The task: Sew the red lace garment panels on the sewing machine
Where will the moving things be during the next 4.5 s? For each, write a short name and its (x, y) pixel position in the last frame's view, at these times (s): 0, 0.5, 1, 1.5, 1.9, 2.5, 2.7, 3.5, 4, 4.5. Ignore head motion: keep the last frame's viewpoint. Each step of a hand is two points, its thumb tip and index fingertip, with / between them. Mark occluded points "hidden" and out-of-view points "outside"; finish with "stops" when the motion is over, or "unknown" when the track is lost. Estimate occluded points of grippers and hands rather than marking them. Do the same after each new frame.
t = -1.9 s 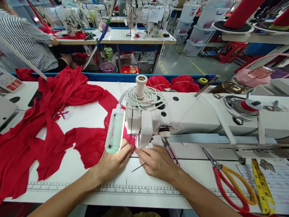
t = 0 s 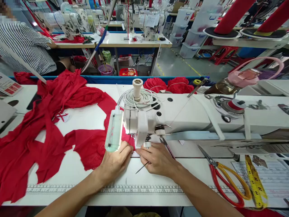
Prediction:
red lace garment: (97, 142) (96, 142) (95, 141) (96, 139) (97, 137) (99, 129) (98, 131) (99, 128) stops
thin metal awl: (143, 167) (142, 166) (140, 167) (140, 167) (140, 166) (137, 162) (137, 161) (137, 157) (141, 155) (139, 158)
left hand: (129, 149)/(132, 151) (127, 151)/(134, 150) (126, 150)/(132, 147) (127, 151)/(134, 144) unknown
right hand: (144, 152)/(138, 153) (143, 152)/(137, 151) (142, 153)/(134, 151) (142, 153)/(135, 151) (142, 152)/(134, 149) (140, 150)/(132, 144) (141, 150)/(132, 143) (141, 149)/(131, 140) (142, 146)/(136, 144) (141, 148)/(133, 144)

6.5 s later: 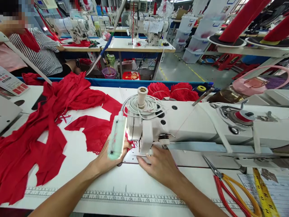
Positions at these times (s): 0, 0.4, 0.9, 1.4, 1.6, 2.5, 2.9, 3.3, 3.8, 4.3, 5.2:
left hand: (125, 146)/(128, 152) (125, 146)/(127, 154) (125, 146)/(124, 156) (125, 147)/(128, 153) (125, 147)/(128, 153) (125, 147)/(128, 154) (122, 147)/(123, 156) (123, 147)/(126, 155) stops
right hand: (143, 153)/(147, 159) (150, 152)/(145, 154) (150, 152)/(140, 149) (149, 152)/(140, 150) (150, 152)/(140, 149) (151, 151)/(146, 154) (148, 152)/(140, 149) (149, 151)/(140, 149) (149, 152)/(141, 149) (150, 151)/(141, 148) (147, 151)/(141, 149)

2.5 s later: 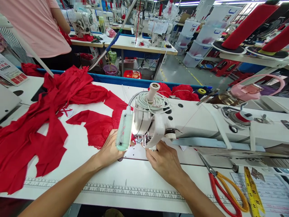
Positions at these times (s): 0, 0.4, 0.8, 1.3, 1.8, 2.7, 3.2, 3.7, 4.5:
right hand: (151, 148)/(146, 150) (149, 148)/(141, 145) (150, 148)/(141, 145) (149, 148)/(142, 145) (151, 148)/(142, 145) (148, 148)/(142, 145) (152, 149)/(142, 145) (152, 150)/(144, 148) (153, 151)/(149, 157)

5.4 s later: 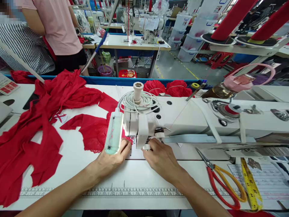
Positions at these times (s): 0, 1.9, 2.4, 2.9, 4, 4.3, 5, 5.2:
red lace garment: (98, 128) (98, 127) (97, 127) (97, 127) (82, 164) outside (123, 172) (119, 175)
thin metal awl: hidden hidden (152, 166) (150, 151) (164, 142) stops
right hand: (151, 148)/(147, 154) (143, 155)/(141, 159) (146, 151)/(145, 155) (150, 141)/(144, 142) (94, 192)/(94, 192) outside (137, 175)/(130, 164) (134, 170)/(123, 164)

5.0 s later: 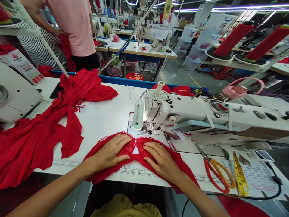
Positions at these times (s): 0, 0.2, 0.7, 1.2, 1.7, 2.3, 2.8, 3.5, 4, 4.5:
left hand: (128, 155)/(132, 140) (129, 147)/(133, 139) (131, 152)/(132, 134) (130, 152)/(136, 142) (130, 152)/(135, 141) (131, 148)/(135, 145) (131, 148)/(134, 140) (130, 143)/(134, 139) (131, 149)/(134, 139) (129, 158)/(132, 136)
right hand: (147, 156)/(142, 147) (146, 151)/(137, 145) (136, 155)/(137, 138) (137, 154)/(138, 138) (137, 154)/(137, 139) (141, 150)/(136, 145) (138, 150)/(138, 144) (138, 151)/(138, 145) (138, 151)/(137, 140) (141, 162)/(139, 141)

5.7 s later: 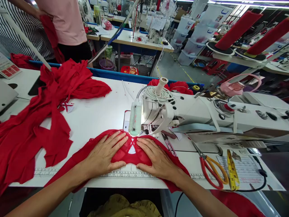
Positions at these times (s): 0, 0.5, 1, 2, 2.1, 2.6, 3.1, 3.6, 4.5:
red lace garment: (132, 152) (128, 153) (121, 151) (130, 153) (130, 154) (130, 154) (132, 152) stops
left hand: (125, 161)/(128, 138) (119, 164)/(127, 147) unknown
right hand: (137, 165)/(135, 141) (136, 156)/(127, 151) (131, 150)/(121, 148) (134, 161)/(130, 159) (135, 160)/(129, 159) (141, 157)/(133, 149) (136, 159)/(136, 140) (139, 160)/(137, 140) (140, 162)/(138, 140)

